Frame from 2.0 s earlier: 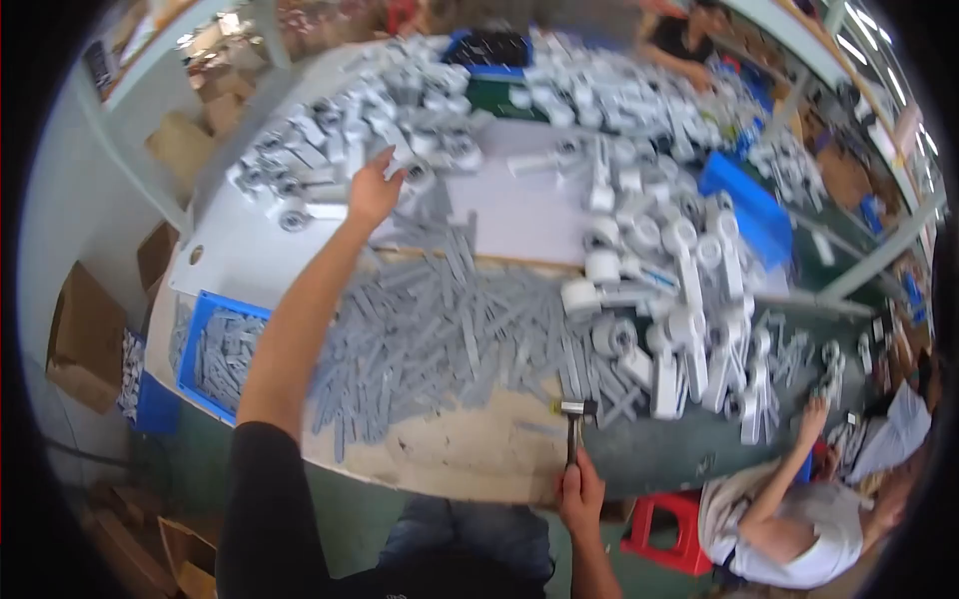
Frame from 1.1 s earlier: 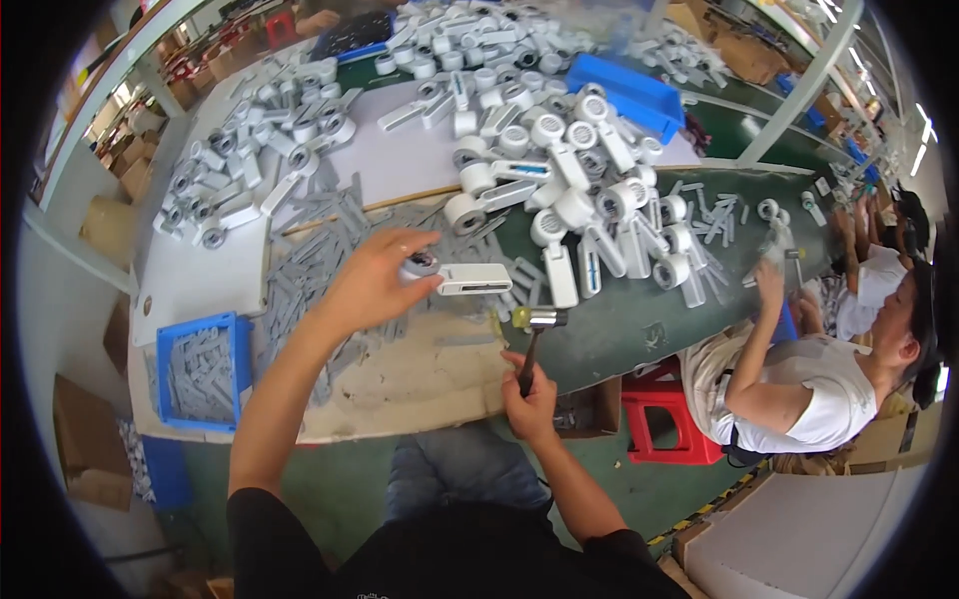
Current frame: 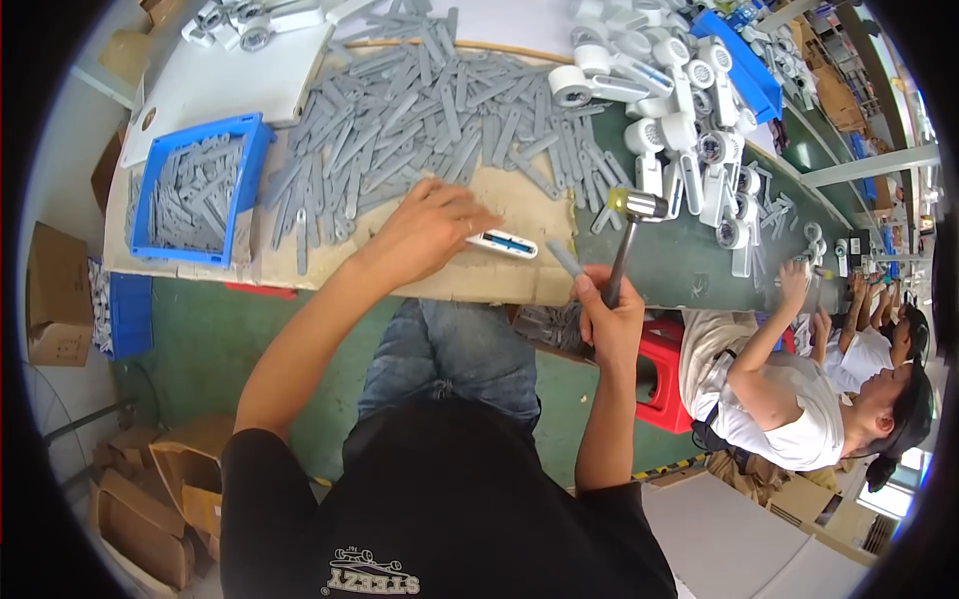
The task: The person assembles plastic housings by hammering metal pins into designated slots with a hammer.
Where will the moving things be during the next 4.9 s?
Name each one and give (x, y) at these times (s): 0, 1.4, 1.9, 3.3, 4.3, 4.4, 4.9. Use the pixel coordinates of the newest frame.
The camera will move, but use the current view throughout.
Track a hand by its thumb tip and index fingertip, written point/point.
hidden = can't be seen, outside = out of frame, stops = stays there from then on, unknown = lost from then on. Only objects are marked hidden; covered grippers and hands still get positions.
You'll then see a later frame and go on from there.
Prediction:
small mallet with yellow and black head: (625, 246) (535, 204) (557, 198) (553, 203) (561, 276) (562, 273) (628, 263)
white plastic fan housing: (489, 238) (490, 234) (491, 235) (490, 226) (490, 229) (491, 229) (509, 244)
gray plastic cover strip: (566, 261) (501, 243) (502, 237) (499, 234) (505, 236) (507, 234) (516, 281)
left hand: (467, 246)/(498, 221) (467, 241)/(483, 236) (472, 247)/(488, 230) (472, 236)/(505, 232) (474, 238)/(502, 234) (473, 235)/(504, 230) (502, 258)/(521, 257)
right hand: (579, 280)/(580, 272) (519, 251)/(529, 238) (528, 240)/(532, 232) (520, 232)/(515, 224) (572, 322)/(580, 288) (567, 321)/(576, 285) (614, 322)/(622, 291)

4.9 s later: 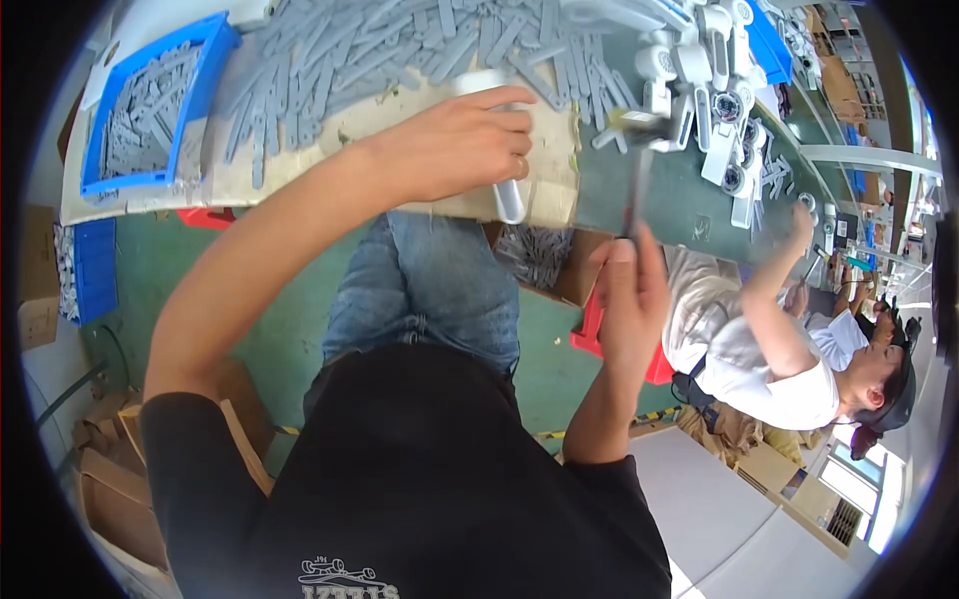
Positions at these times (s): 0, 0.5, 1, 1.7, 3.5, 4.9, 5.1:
small mallet with yellow and black head: (637, 183) (605, 214) (618, 217) (602, 193) hidden (550, 143) (561, 127)
white plastic fan housing: (499, 153) (542, 163) (535, 145) (536, 146) (447, 114) hidden hidden
white plastic fan housing: hidden hidden hidden hidden hidden (496, 187) (479, 166)
gray plastic cover strip: (508, 192) (521, 155) (510, 141) (514, 143) (411, 121) hidden hidden
left hand: (489, 168)/(511, 169) (478, 170)/(518, 141) (468, 162)/(497, 140) (475, 160)/(500, 143) (382, 156)/(385, 119) (475, 203)/(503, 149) (457, 175)/(476, 151)
right hand: (620, 247)/(627, 215) (596, 281)/(603, 241) (607, 278)/(619, 241) (583, 264)/(604, 222) (702, 245)/(718, 247) (541, 206)/(534, 209) (544, 173)/(549, 173)

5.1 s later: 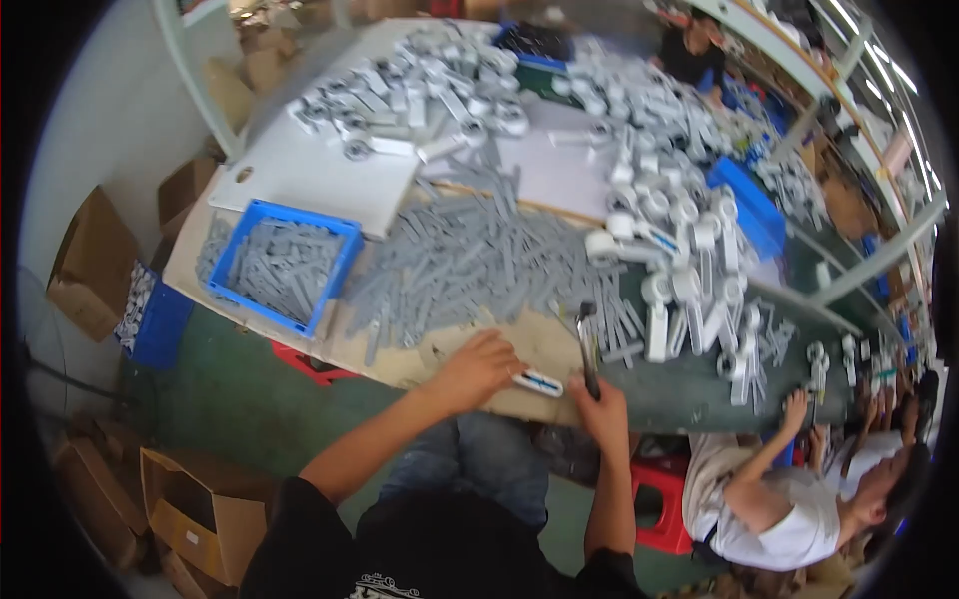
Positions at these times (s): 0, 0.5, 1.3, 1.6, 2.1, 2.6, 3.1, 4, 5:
small mallet with yellow and black head: (586, 349) (626, 361) (633, 370) (592, 359) (566, 357) (557, 346) (577, 344) (593, 417) (596, 401)
white plastic fan housing: (524, 379) (508, 371) (520, 373) (518, 374) (510, 371) (521, 374) (523, 368) (526, 369) (560, 359)
gray plastic cover strip: hidden (569, 323) (577, 370) (541, 379) (526, 374) (532, 380) (533, 375) (541, 378) (546, 361)
left hand: (509, 384)/(523, 369) (550, 319)/(561, 307) (520, 372)/(521, 339) (507, 387)/(521, 351) (507, 384)/(520, 347) (510, 384)/(517, 376) (516, 379)/(536, 379) (514, 376)/(534, 375) (521, 381)/(540, 367)
right hand: (571, 385)/(576, 384) (599, 384)/(597, 375) (586, 394)/(590, 382) (561, 391)/(562, 381) (547, 384)/(549, 375) (546, 387)/(550, 376) (552, 384)/(549, 377) (574, 467)/(588, 438) (592, 450)/(605, 421)

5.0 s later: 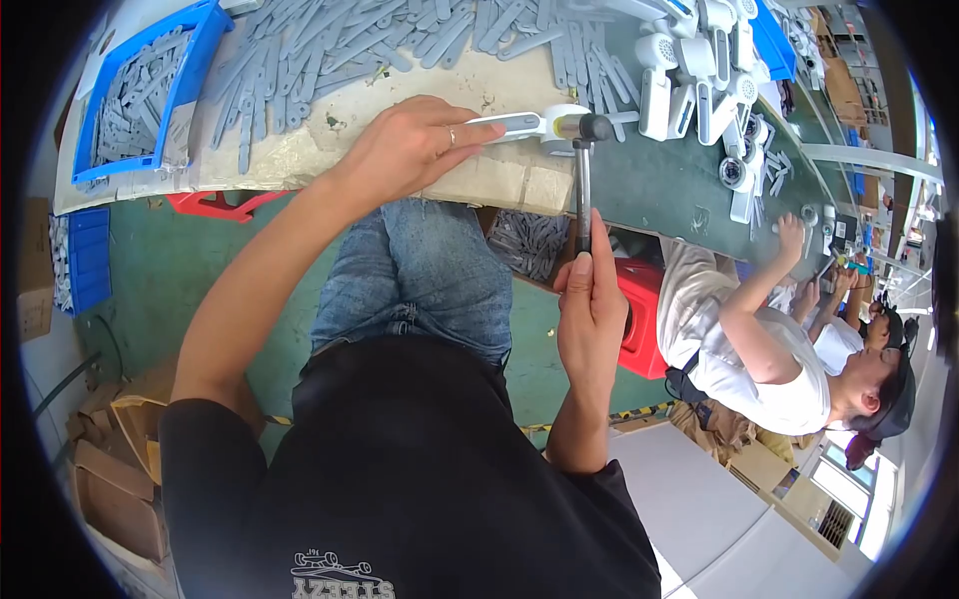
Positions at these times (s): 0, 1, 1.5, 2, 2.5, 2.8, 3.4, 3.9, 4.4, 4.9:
small mallet with yellow and black head: (583, 186) (584, 170) (538, 177) (507, 180) (552, 184) (520, 186) (634, 150) (576, 100) (529, 129) (529, 131)
white plastic fan housing: (524, 127) (525, 126) (518, 134) (526, 135) (521, 140) (527, 133) (529, 141) (434, 90) outside hidden
gray plastic cover strip: (506, 124) (504, 125) (478, 132) (506, 133) (489, 137) (499, 131) (501, 139) (409, 101) hidden hidden
left hand: (469, 154)/(498, 132) (471, 161)/(503, 131) (476, 152)/(468, 60) (483, 153)/(455, 60) (483, 154)/(457, 58) (486, 152)/(466, 56) (483, 164)/(490, 83) (368, 134)/(387, 114) outside outside
right hand: (580, 258)/(595, 217) (582, 259)/(598, 212) (556, 261)/(563, 214) (526, 259)/(531, 207) (570, 270)/(580, 221) (542, 271)/(544, 212) (611, 223)/(622, 178) (570, 166)/(576, 131) (533, 177)/(533, 152) (509, 170)/(536, 130)

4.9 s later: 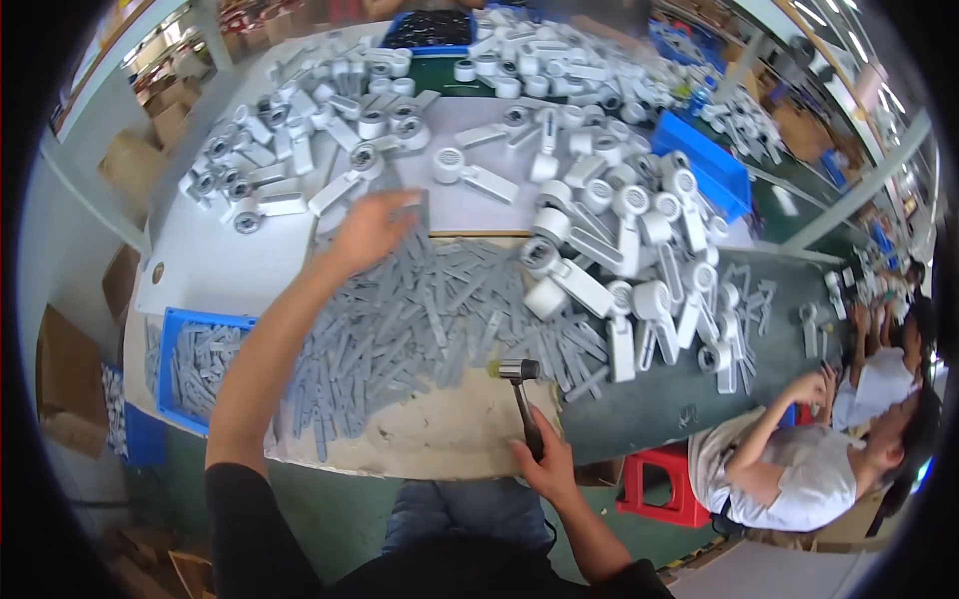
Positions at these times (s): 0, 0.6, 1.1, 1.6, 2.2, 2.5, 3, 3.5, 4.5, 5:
small mallet with yellow and black head: (524, 407) (535, 391) (556, 385) (514, 379) (549, 400) (532, 390) (622, 390) (649, 383) (603, 390) (534, 383)
white plastic fan housing: (569, 279) (549, 268) (455, 423) (472, 414) (481, 418) (475, 412) (474, 412) (462, 407) (480, 407) (479, 402)
gray plastic cover strip: hidden hidden hidden hidden hidden hidden hidden hidden (538, 415) (489, 415)
left hand: (411, 221)/(417, 196) (514, 283)/(541, 249) (434, 436)/(446, 402) (467, 440)/(466, 409) (500, 431)/(504, 405) (482, 434)/(492, 410) (497, 437)/(502, 420) (567, 381)/(570, 373) (472, 430)/(474, 399) (473, 424)/(470, 394)
right hand: (514, 442)/(530, 405) (516, 431)/(520, 408) (521, 425)/(531, 393) (501, 429)/(509, 401) (529, 435)/(535, 410) (498, 432)/(502, 410) (587, 414)/(592, 400) (613, 404)/(611, 394) (561, 428)/(559, 415) (513, 421)/(511, 411)

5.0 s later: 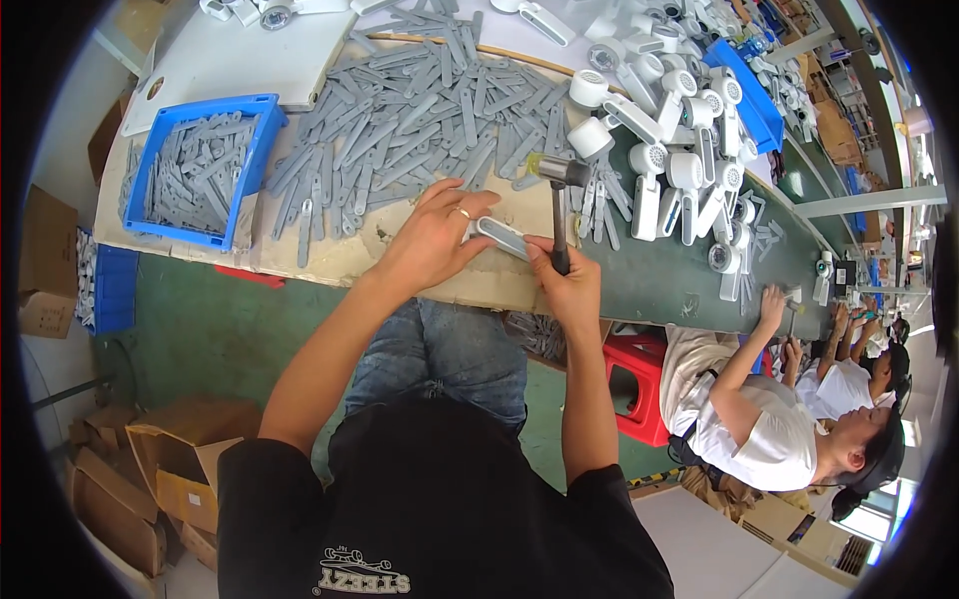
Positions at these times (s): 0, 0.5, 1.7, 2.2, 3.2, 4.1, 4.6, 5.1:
small mallet with yellow and black head: (559, 214) (548, 203) (571, 287) (603, 290) (550, 278) (585, 281) (553, 278) (563, 276)
white plastic fan housing: (489, 231) (499, 236) (504, 227) (512, 263) (527, 228) (544, 230) stops
gray plastic cover strip: (505, 237) (512, 245) (525, 242) (522, 280) (492, 238) (515, 238) stops
left hand: (487, 242)/(494, 204) (489, 246)/(496, 230) (485, 234)/(518, 235) (504, 250)/(528, 250) (483, 249)/(476, 175) (511, 251)/(495, 166) (513, 249)/(494, 166) (508, 256)/(487, 170)
right hand: (529, 249)/(527, 241) (530, 248)/(534, 238) (564, 345)/(577, 310) (584, 341)/(594, 307) (557, 334)/(563, 300) (578, 337)/(590, 299) (570, 333)/(577, 295) (567, 324)/(573, 290)

